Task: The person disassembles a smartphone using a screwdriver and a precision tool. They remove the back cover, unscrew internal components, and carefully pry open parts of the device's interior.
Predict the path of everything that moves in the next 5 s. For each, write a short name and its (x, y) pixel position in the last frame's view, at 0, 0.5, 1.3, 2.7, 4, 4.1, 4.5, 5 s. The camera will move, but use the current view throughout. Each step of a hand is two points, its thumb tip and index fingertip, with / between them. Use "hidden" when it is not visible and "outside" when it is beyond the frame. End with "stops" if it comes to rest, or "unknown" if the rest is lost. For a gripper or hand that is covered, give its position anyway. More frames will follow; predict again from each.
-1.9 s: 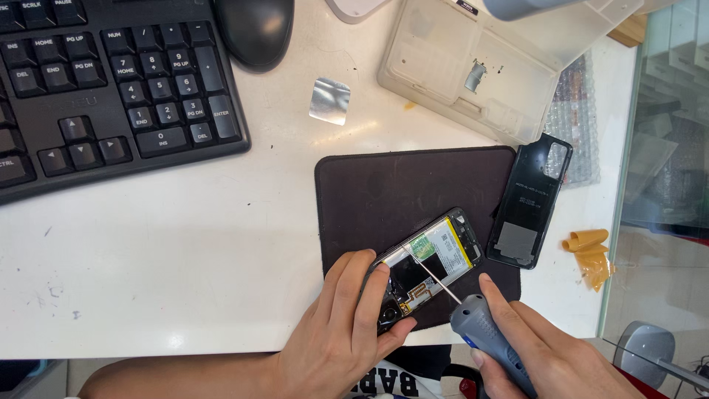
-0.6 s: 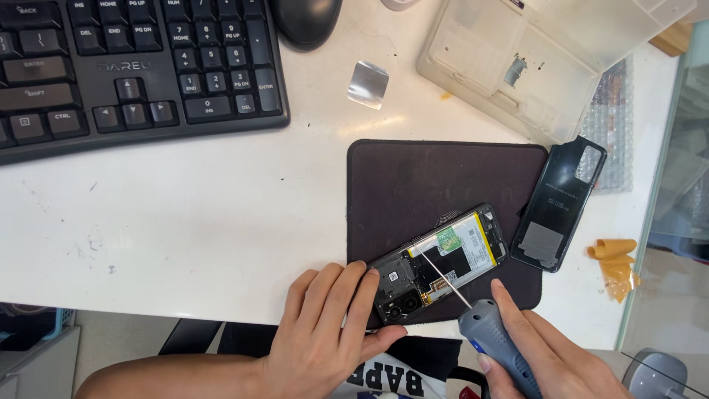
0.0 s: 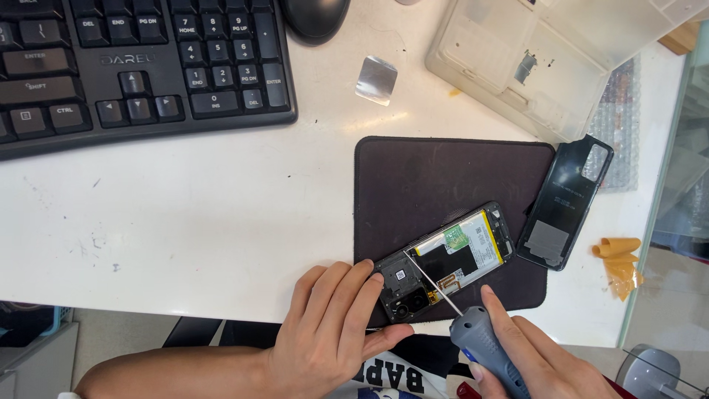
gray electric precision screwdriver tool: (480, 341) (472, 341) (462, 335) (465, 351) (466, 355) stops
opened smartphone with exposed battery: (441, 260) (438, 260) (435, 261) (427, 263) stops
left hand: (408, 336)/(374, 278) (410, 332)/(366, 283) (400, 329)/(349, 256) (385, 317)/(346, 252) (385, 318)/(347, 252) (387, 318)/(350, 253) stops
right hand: (480, 361)/(489, 296) (471, 361)/(479, 298) (463, 357)/(468, 293) (467, 374)/(466, 313) (467, 380)/(465, 318) (468, 379)/(461, 315) (468, 381)/(464, 317) (463, 380)/(464, 317)

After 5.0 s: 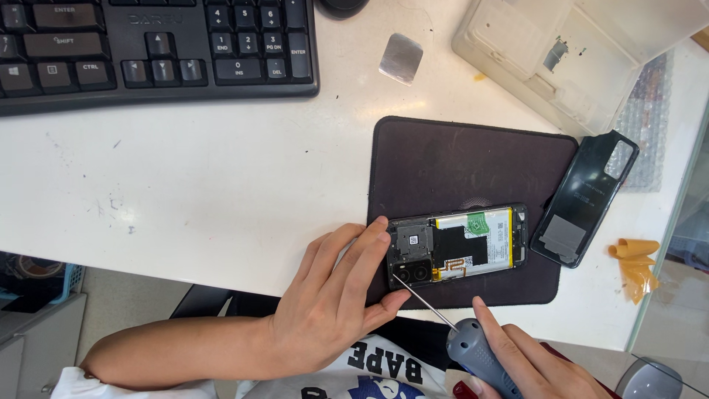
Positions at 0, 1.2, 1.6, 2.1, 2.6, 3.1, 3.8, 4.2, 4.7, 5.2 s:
gray electric precision screwdriver tool: (474, 349) (452, 360) (418, 359) (406, 348) (418, 343) (428, 336) (403, 338) (395, 340) stops
opened smartphone with exposed battery: (455, 245) (455, 237) (455, 237) (455, 237) (455, 237) (455, 237) (446, 226) (442, 225) stops
left hand: (404, 300)/(380, 233) (398, 326)/(411, 323) (408, 319)/(421, 325) (377, 277)/(384, 279) (410, 295)/(428, 288) (358, 268)/(370, 191) (366, 269)/(380, 225) (365, 267)/(376, 225) stops
right hand: (473, 373)/(478, 311) (448, 378)/(458, 311) (416, 376)/(427, 310) (404, 368)/(417, 305) (421, 363)/(421, 300) (422, 348)/(441, 301) (396, 353)/(421, 298) (389, 353)/(414, 303) stops

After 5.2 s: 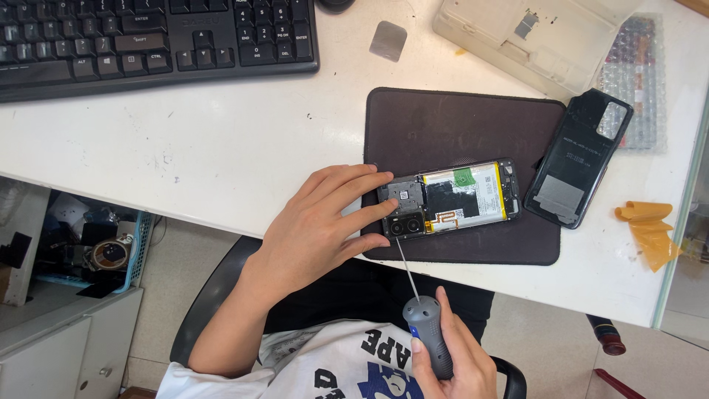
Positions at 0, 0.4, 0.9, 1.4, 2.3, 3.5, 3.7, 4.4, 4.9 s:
gray electric precision screwdriver tool: (427, 329) (429, 327) (427, 327) (430, 324) (527, 331) (580, 282) (619, 275) (630, 203) (629, 260)
opened smartphone with exposed battery: (449, 198) (448, 198) (446, 198) (447, 197) (457, 204) outside outside (262, 17) (263, 34)
black phone back cover: (578, 157) (578, 157) (578, 157) (578, 157) (578, 157) (578, 157) (578, 157) (578, 157) (543, 239)
left hand: (386, 247)/(393, 208) (383, 245)/(393, 208) (383, 246)/(393, 207) (383, 244)/(393, 205) (429, 249)/(431, 176) (269, 44)/(210, 0) (264, 56)/(202, 12) (284, 65)/(218, 2) (480, 283)/(474, 184)
right hand: (421, 340)/(444, 294) (423, 340)/(443, 293) (422, 341)/(442, 294) (425, 339)/(445, 292) (513, 338)/(548, 295) (572, 292)/(597, 253) (604, 278)/(639, 239) (597, 218)/(660, 177) (604, 281)/(641, 236)

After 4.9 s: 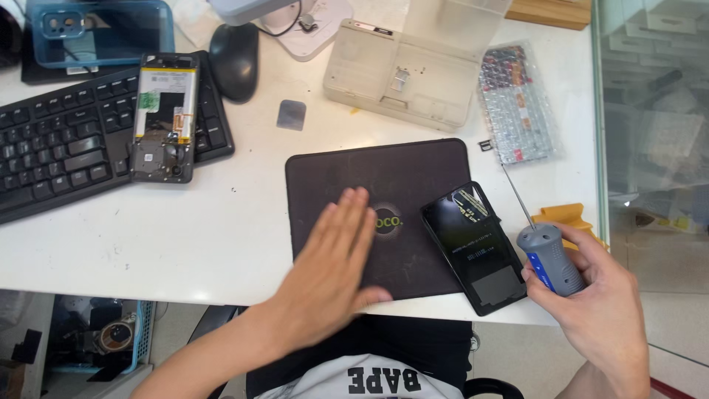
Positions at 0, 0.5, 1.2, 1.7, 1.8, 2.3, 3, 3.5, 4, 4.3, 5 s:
gray electric precision screwdriver tool: (547, 255) (448, 221) (511, 328) (519, 325) (520, 322) (517, 320) (514, 325) (508, 333) (500, 340) (499, 344) (493, 355)
black phone back cover: (474, 248) (399, 254) (380, 246) (374, 247) (375, 249) (378, 251) (378, 252) (378, 252) (379, 252) stops
left hand: (394, 307)/(372, 217) (364, 301)/(372, 234) (370, 270)/(361, 207) (378, 263)/(360, 230) (376, 264)/(360, 233) (377, 266)/(363, 236) stops
right hand: (530, 279)/(554, 229) (455, 252)/(440, 209) (501, 349)/(514, 289) (517, 349)/(523, 287) (519, 345)/(526, 284) (518, 345)/(524, 283) (516, 350)/(518, 287) (510, 358)/(508, 295) (503, 365)/(502, 305) (502, 367)/(501, 308) (498, 382)/(491, 314)

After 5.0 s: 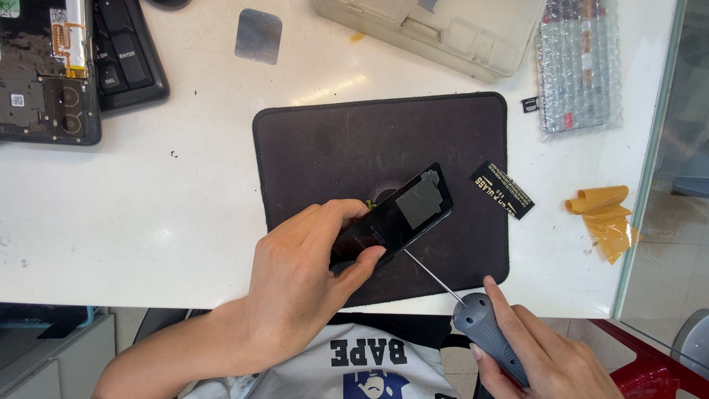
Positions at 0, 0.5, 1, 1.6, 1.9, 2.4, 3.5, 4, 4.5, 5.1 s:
gray electric precision screwdriver tool: (485, 329) (477, 334) (471, 340) (467, 342) (462, 345) (455, 349) (447, 356) (462, 356) (409, 347) (398, 346)
black phone back cover: (381, 225) (382, 223) (380, 224) (380, 225) (380, 227) (379, 226) (379, 226) (365, 228) stops
left hand: (379, 252)/(362, 216) (380, 254)/(361, 214) (380, 254)/(364, 216) (381, 253)/(363, 215) (381, 254)/(362, 216) (380, 253)/(364, 216) (381, 251)/(363, 213) (359, 324)/(360, 282) (355, 304)/(366, 305) (344, 307)/(355, 308)
right hand: (487, 355)/(489, 286) (482, 359)/(481, 291) (474, 363)/(478, 297) (471, 365)/(472, 297) (467, 366)/(469, 300) (463, 373)/(460, 302) (450, 378)/(451, 313) (453, 368)/(462, 306) (400, 367)/(409, 296) (389, 366)/(398, 295)

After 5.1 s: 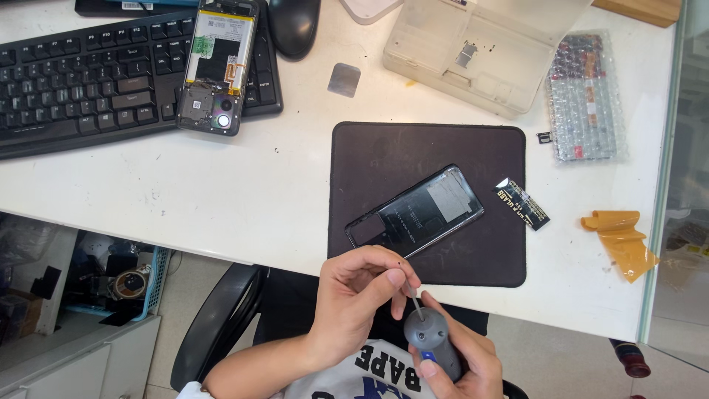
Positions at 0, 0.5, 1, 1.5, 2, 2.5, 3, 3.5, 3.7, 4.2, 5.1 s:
gray electric precision screwdriver tool: (431, 339) (406, 336) (451, 319) (524, 304) (487, 262) (497, 243) (476, 237) (466, 241) (475, 239) (471, 241) (469, 241)
black phone back cover: (414, 215) (414, 215) (414, 215) (415, 232) (418, 224) (427, 220) (431, 222) stops
left hand: (398, 271)/(407, 272) (330, 246)/(339, 247) (259, 201)/(220, 162) (384, 278)/(385, 195) (382, 269)/(376, 181) (396, 271)/(394, 245) (407, 272)/(401, 243) stops
right hand: (423, 352)/(432, 297) (396, 351)/(409, 298) (440, 332)/(459, 283) (514, 321)/(526, 261) (503, 293)/(478, 230) (503, 272)/(487, 202) (482, 266)/(468, 204) (476, 269)/(457, 203) (484, 268)/(468, 203) (479, 270)/(464, 206) (478, 270)/(462, 205)

